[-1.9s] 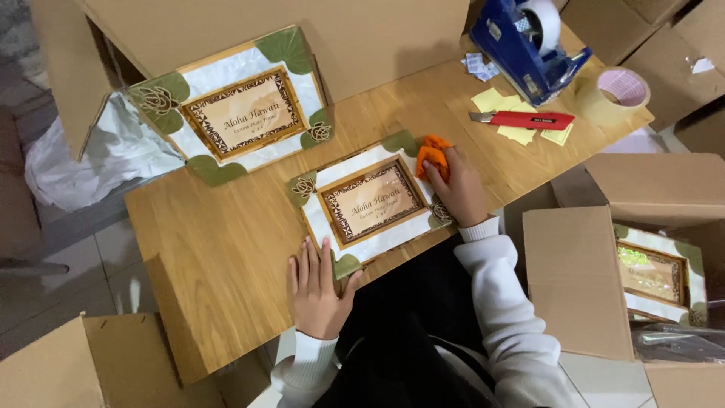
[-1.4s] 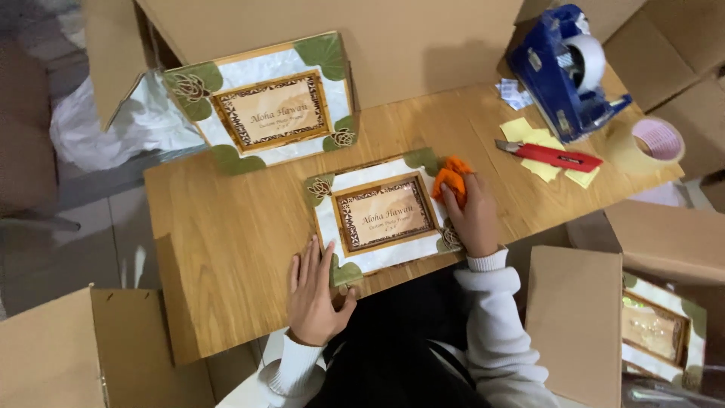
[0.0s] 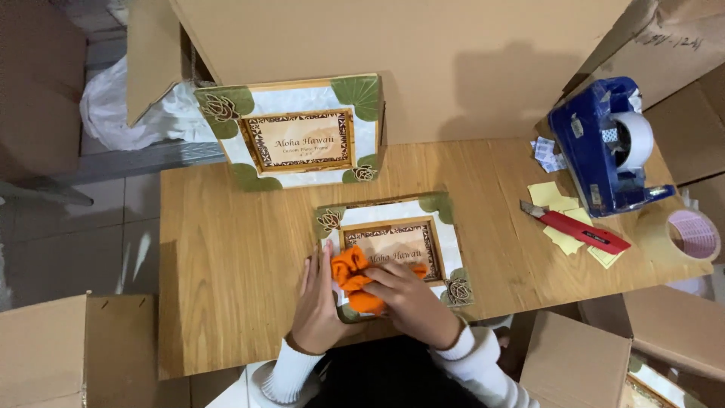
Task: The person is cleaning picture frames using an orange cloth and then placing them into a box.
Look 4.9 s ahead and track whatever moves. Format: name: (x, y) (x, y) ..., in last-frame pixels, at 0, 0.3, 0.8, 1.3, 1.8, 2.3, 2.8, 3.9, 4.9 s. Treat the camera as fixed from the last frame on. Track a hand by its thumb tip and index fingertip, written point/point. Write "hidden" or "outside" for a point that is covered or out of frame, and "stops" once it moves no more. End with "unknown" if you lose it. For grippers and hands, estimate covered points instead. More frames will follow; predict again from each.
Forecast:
orange cloth: (359, 279) (416, 259) (388, 233) (404, 255) (363, 241) (335, 272) (315, 236) (491, 235) (442, 205)
left hand: (379, 317)/(324, 249) (374, 313)/(331, 248) (378, 317)/(330, 249) (378, 322)/(333, 251) (378, 317)/(324, 250) (368, 307)/(304, 262) (373, 308)/(306, 262) (381, 329)/(351, 256) (376, 319)/(356, 264)
right hand: (382, 299)/(363, 289) (437, 275)/(414, 260) (416, 258)/(391, 243) (397, 267)/(408, 262) (359, 256)/(362, 231) (361, 282)/(332, 258) (332, 267)/(312, 247) (505, 261)/(492, 248) (448, 225)/(441, 203)

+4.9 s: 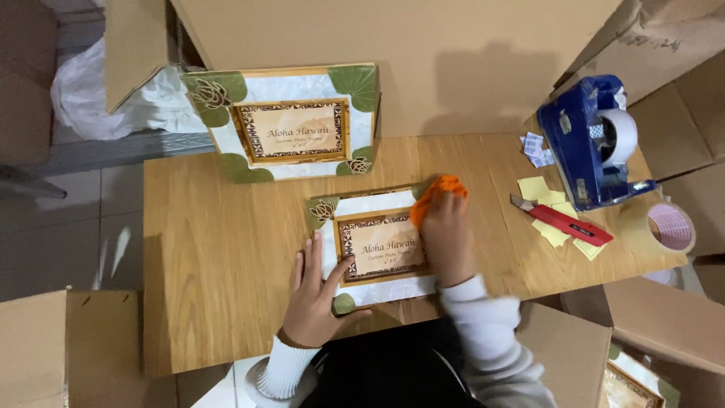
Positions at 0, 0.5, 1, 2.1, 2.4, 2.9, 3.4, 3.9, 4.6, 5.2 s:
green and white picture frame: (383, 245) (384, 246) (385, 245) (407, 270) (424, 272) (408, 276) (391, 265) (359, 256) (362, 273) (404, 270)
orange cloth: (437, 197) (422, 183) (345, 237) (454, 231) (351, 278) (531, 242) (469, 288) (435, 306) (485, 253) (479, 266)
left hand: (374, 311)/(354, 257) (374, 310)/(354, 256) (373, 319)/(331, 247) (361, 292)/(314, 273) (346, 317)/(318, 291) (356, 297)/(307, 292) (345, 288)/(297, 272) (320, 297)/(261, 291) (329, 312)/(261, 316) (328, 359)/(257, 262)
right hand: (443, 217)/(436, 195) (430, 211)/(423, 177) (365, 242)/(349, 231) (449, 273)/(451, 239) (367, 303)/(343, 278) (539, 248)/(536, 233) (467, 287)/(467, 267) (432, 303)/(425, 303) (489, 268)/(489, 254) (471, 263)/(500, 231)

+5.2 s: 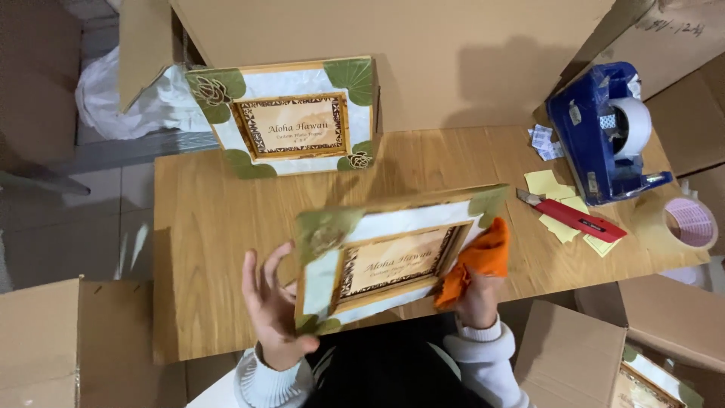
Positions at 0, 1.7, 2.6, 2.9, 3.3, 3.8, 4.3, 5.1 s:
green and white picture frame: (397, 263) (398, 295) (315, 275) (291, 258) (309, 255) (374, 241) (369, 317) (372, 337)
orange cloth: (478, 261) (440, 280) (397, 228) (397, 225) (407, 242) (480, 230) (481, 207) (305, 283)
left hand: (313, 347)/(248, 252) (377, 326)/(368, 302) (290, 338)/(267, 333) (259, 309)/(246, 313) (287, 299)/(264, 307) (312, 285)/(283, 249) (298, 312)/(308, 304) (283, 283)/(277, 259)
right hand: (469, 258)/(501, 225) (422, 261)/(420, 253) (409, 233)/(410, 213) (405, 229)/(391, 212) (401, 230)/(397, 233) (463, 228)/(484, 204) (483, 212)/(487, 195) (321, 300)/(298, 285)

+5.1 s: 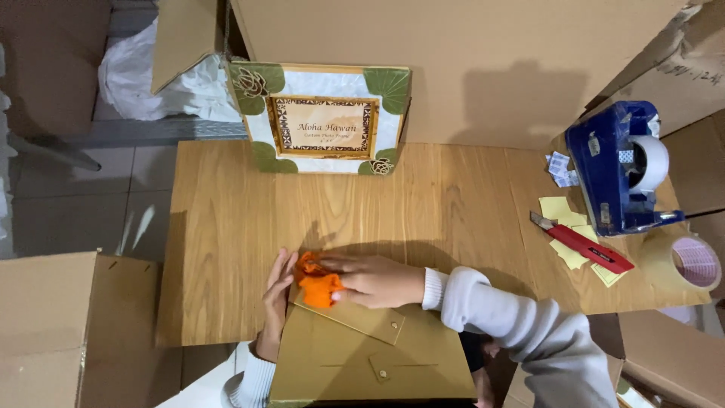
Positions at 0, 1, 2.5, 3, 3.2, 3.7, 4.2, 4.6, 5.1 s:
green and white picture frame: (372, 343) (368, 340) (379, 327) (374, 327) (372, 322) (372, 324) (372, 318) (370, 322) (369, 316)
orange cloth: (317, 281) (395, 282) (326, 295) (307, 320) (305, 367) (413, 339) (426, 273) (388, 278) (452, 277)
left hand: (289, 280)/(285, 255) (315, 303)/(328, 296) (296, 282)/(299, 254) (254, 281)/(275, 245) (261, 280)/(290, 251) (317, 302)/(326, 288) (315, 297)/(325, 281) (315, 298)/(325, 283) (312, 286)/(329, 279)
right hand: (333, 300)/(309, 282) (409, 296)/(397, 286) (334, 325)/(309, 306) (323, 358)/(288, 339) outside/(293, 396) (443, 361)/(400, 339) (440, 295)/(411, 274) (402, 292)/(372, 278) (458, 279)/(433, 270)

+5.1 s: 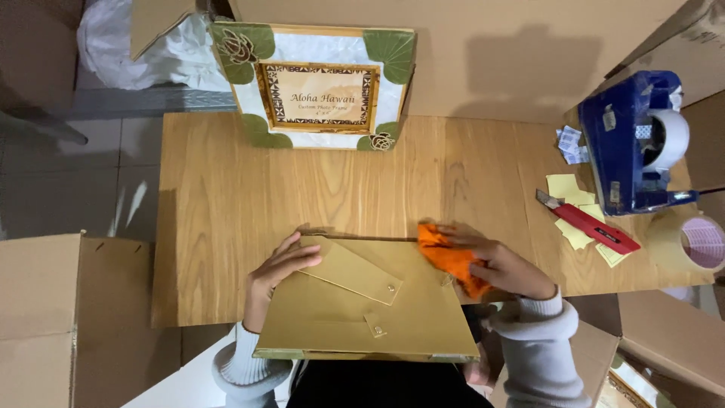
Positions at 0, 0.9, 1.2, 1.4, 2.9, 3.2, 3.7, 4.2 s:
green and white picture frame: (366, 299) (283, 152) (305, 131) (311, 118) (314, 110) (312, 98) (313, 95) (315, 109)
orange cloth: (452, 258) (468, 256) (466, 252) stops
left hand: (306, 269)/(324, 261) (257, 168)/(225, 157) (277, 133)/(245, 116) (284, 117)/(248, 102) (272, 103)/(226, 81) (269, 96)/(223, 76) (256, 95)/(211, 78) (261, 119)/(207, 98)
right hand: (458, 260)/(433, 251) (470, 255)/(460, 247) (471, 251)/(462, 243) (474, 250)/(462, 247) (473, 246)/(461, 243) (472, 246)/(460, 242) (473, 246)/(460, 242) (475, 248)/(462, 233)

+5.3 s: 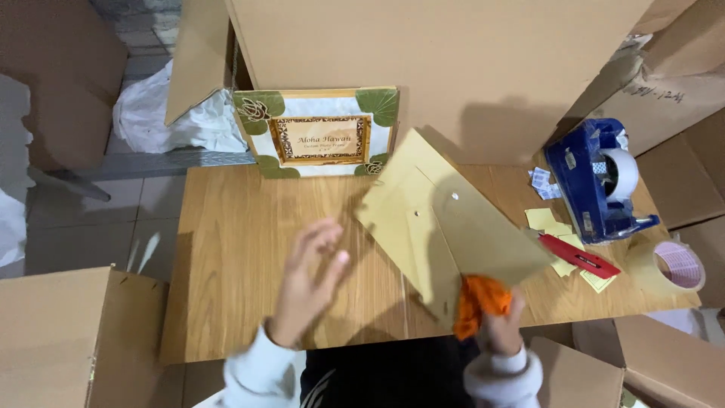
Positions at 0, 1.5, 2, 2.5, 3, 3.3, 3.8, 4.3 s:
green and white picture frame: (444, 224) (319, 144) (320, 142) (320, 142) (321, 142) (321, 140) (319, 136) (313, 131)
orange cloth: (480, 303) (396, 173) (396, 168) (393, 175) (396, 176) (394, 176) (593, 405) outside
left hand: (346, 255)/(342, 227) (258, 169)/(249, 148) (265, 169)/(249, 148) (263, 168)/(248, 147) (272, 167)/(260, 154) (271, 168)/(260, 155) (270, 165)/(267, 155) (265, 170)/(255, 157)
right hand: (472, 285)/(468, 280) (392, 166)/(397, 146) (390, 169)/(397, 137) (389, 173)/(396, 139) (394, 174)/(399, 139) (393, 178)/(399, 142) (508, 344)/(497, 358) (504, 338)/(484, 331)

